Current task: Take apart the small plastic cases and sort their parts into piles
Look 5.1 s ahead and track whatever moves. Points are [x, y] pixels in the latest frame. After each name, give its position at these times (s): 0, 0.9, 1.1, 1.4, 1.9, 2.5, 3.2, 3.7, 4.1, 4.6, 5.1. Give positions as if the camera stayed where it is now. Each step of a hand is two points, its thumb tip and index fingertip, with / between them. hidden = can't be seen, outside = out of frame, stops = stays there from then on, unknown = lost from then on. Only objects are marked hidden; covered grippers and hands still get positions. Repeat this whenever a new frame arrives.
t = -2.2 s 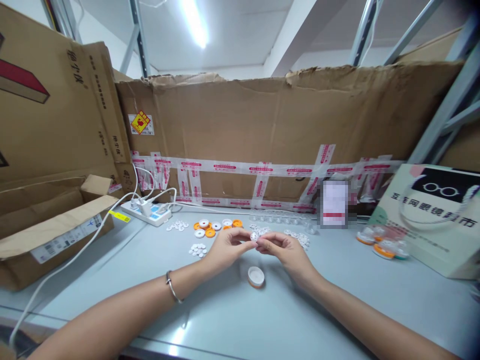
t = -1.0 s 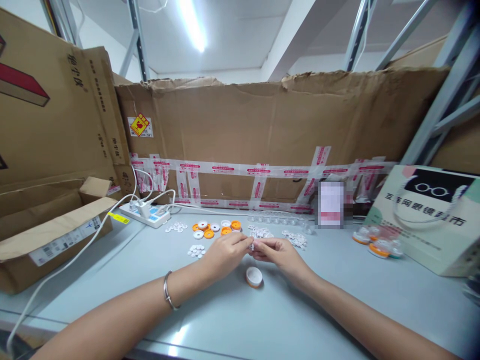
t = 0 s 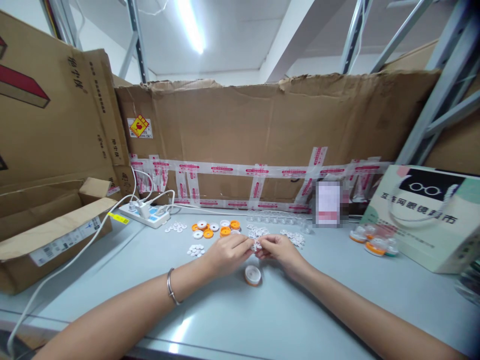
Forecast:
white lens holder stem: [253, 245] [244, 231] [245, 231] [244, 232] [248, 236] [250, 239] [252, 244] [254, 244] [271, 228] [269, 228] [261, 232]
small white lens basket: [258, 244] [266, 230] [267, 229] hidden hidden hidden hidden hidden hidden hidden hidden
small white lens basket: hidden hidden hidden hidden [250, 235] [250, 237] [252, 243] [251, 245] [242, 236] [246, 230] hidden
left hand: [250, 249]/[255, 245] [241, 237]/[249, 233] [243, 238]/[250, 233] [242, 236]/[249, 231] [246, 236]/[249, 237] [249, 242]/[254, 236] [249, 247]/[253, 246] [250, 246]/[254, 247] [242, 236]/[244, 237] [242, 238]/[248, 234] [247, 245]/[249, 235]
right hand: [255, 240]/[255, 245] [265, 229]/[264, 232] [265, 228]/[265, 231] [264, 225]/[266, 230] [250, 238]/[248, 237] [251, 240]/[249, 240] [252, 240]/[245, 243] [252, 239]/[251, 245] [268, 227]/[269, 230] [266, 229]/[266, 231] [263, 233]/[262, 233]

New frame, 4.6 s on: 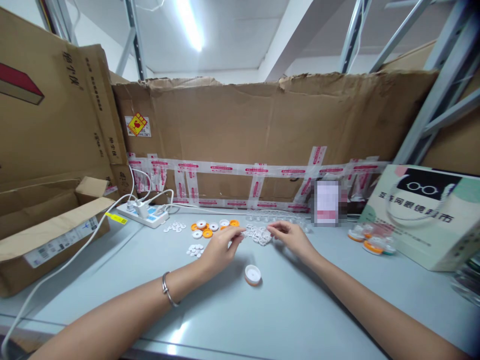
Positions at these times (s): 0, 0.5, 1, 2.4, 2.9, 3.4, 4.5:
white round plastic cap: [253, 273] [253, 273] [253, 273] [258, 249] [239, 231] stops
orange plastic disc: [253, 282] [253, 282] [253, 282] [253, 282] [253, 282] [253, 282] [250, 260]
white lens holder stem: [269, 228] [261, 232] [297, 237] hidden hidden hidden hidden
small white gear: hidden hidden hidden [251, 274] [251, 274] [251, 274] [246, 255]
small white gear: hidden hidden hidden [256, 275] [256, 275] [256, 275] [251, 257]
left hand: [242, 238]/[248, 234] [247, 245]/[249, 235] [247, 244]/[249, 243] [252, 258]/[254, 251] [234, 235]/[237, 238] [232, 233]/[236, 234] [246, 257]/[244, 259]
right hand: [266, 229]/[265, 230] [263, 233]/[262, 233] [296, 241]/[297, 243] [258, 258]/[256, 249] [257, 254]/[253, 244] [262, 291]/[253, 265] [248, 263]/[249, 258]

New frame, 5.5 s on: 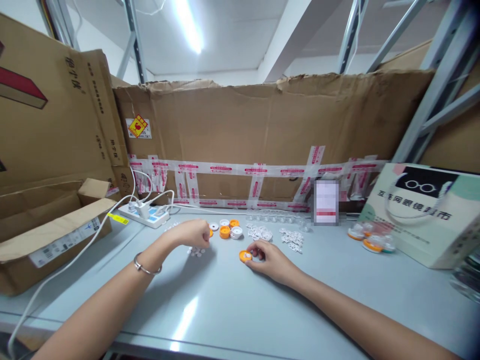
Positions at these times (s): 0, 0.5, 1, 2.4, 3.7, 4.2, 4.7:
left hand: [203, 244]/[202, 248] [198, 241]/[193, 243] [246, 260]/[247, 259] [244, 256]/[242, 257] [238, 252]/[239, 252] [242, 252]/[237, 254] [245, 254]/[241, 256]

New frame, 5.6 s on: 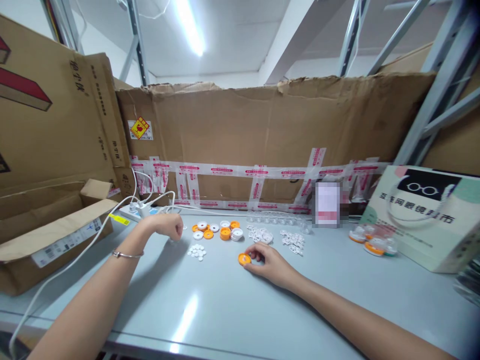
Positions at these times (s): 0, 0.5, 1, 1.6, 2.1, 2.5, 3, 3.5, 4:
orange plastic disc: [245, 259] [245, 259] [248, 248] [209, 233] stops
white plastic ring gear: hidden hidden [245, 258] [245, 258] [245, 258] [245, 258] [247, 258] [207, 241] [176, 228]
orange and white case lid: [374, 250] [374, 250] [374, 250] [374, 250] [374, 250] [374, 250] [375, 247] [342, 258] [286, 271]
clear plastic case cup: [377, 242] [377, 242] [377, 242] [377, 242] [377, 242] [377, 242] [378, 240] [345, 249] [288, 262]
left hand: [175, 238]/[177, 242] [171, 245]/[170, 246] [235, 243]/[238, 242] [208, 230]/[209, 232] [202, 232]/[205, 234] [240, 259]/[246, 250] [242, 259]/[248, 265] [205, 221]/[208, 227] [170, 229]/[174, 230]
right hand: [246, 264]/[245, 258] [247, 264]/[246, 257] [250, 255]/[248, 245] [255, 241]/[256, 237] [268, 228]/[269, 233] [355, 214]/[360, 217] [366, 233]/[379, 234] [338, 250]/[342, 250] [293, 268]/[285, 265]

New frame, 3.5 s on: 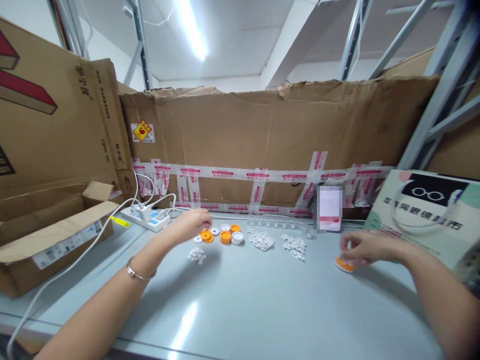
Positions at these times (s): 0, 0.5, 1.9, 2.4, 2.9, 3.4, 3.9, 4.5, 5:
white plastic ring gear: [206, 245] [176, 232] hidden hidden hidden hidden hidden hidden hidden
orange and white case lid: [345, 266] [287, 278] [249, 267] [250, 268] [251, 268] [248, 269] [250, 274] [251, 279] [251, 280]
clear plastic case cup: [348, 256] [289, 269] [253, 258] [254, 260] [255, 262] [255, 262] [254, 262] [305, 221] [301, 230]
white lens holder stem: hidden [288, 271] [253, 259] [253, 261] [255, 263] [254, 263] [253, 264] [252, 266] [252, 268]
left hand: [205, 225]/[208, 231] [170, 233]/[174, 233] [257, 276]/[249, 264] [257, 278]/[250, 272] [256, 281]/[251, 268] [256, 281]/[251, 269] [256, 280]/[251, 271] [257, 287]/[254, 274] [257, 289]/[254, 276]
right hand: [341, 257]/[345, 257] [294, 275]/[286, 271] [246, 267]/[256, 260] [249, 267]/[258, 262] [246, 269]/[253, 261] [252, 272]/[247, 259] [254, 268]/[249, 249] [299, 221]/[300, 215] [295, 230]/[297, 224]

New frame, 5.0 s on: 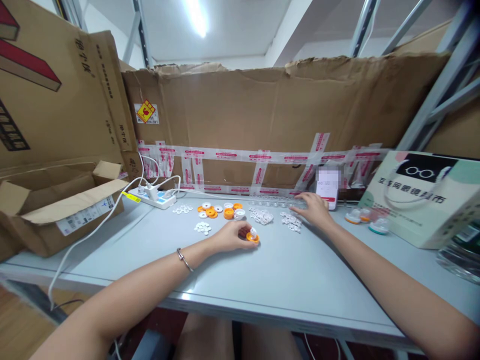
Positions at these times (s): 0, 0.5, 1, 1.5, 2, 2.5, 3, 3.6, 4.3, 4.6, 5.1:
orange and white case lid: [253, 238] [253, 248] [256, 255] stops
white lens holder stem: [253, 232] [255, 240] [257, 246] [262, 237] [265, 235] [258, 227] [262, 231] [262, 232] [260, 232] [259, 231] [253, 221]
small white lens basket: hidden hidden hidden hidden hidden hidden hidden hidden [262, 234] [262, 231] [283, 206]
left hand: [257, 248]/[255, 239] [260, 258]/[251, 245] [262, 263]/[251, 251] [262, 270]/[254, 248] [266, 240]/[269, 237] [259, 230]/[262, 224] [263, 234]/[266, 230] [262, 234]/[262, 234] [257, 235]/[258, 238] [258, 234]/[259, 234] [256, 226]/[255, 222]
right hand: [293, 205]/[295, 200] [255, 247]/[257, 239] [256, 252]/[257, 257] [258, 245]/[257, 243] [262, 242]/[260, 251] [263, 222]/[256, 218] [264, 232]/[259, 228] [261, 232]/[253, 228] [259, 232]/[255, 234] [260, 230]/[259, 232] [280, 210]/[278, 210]

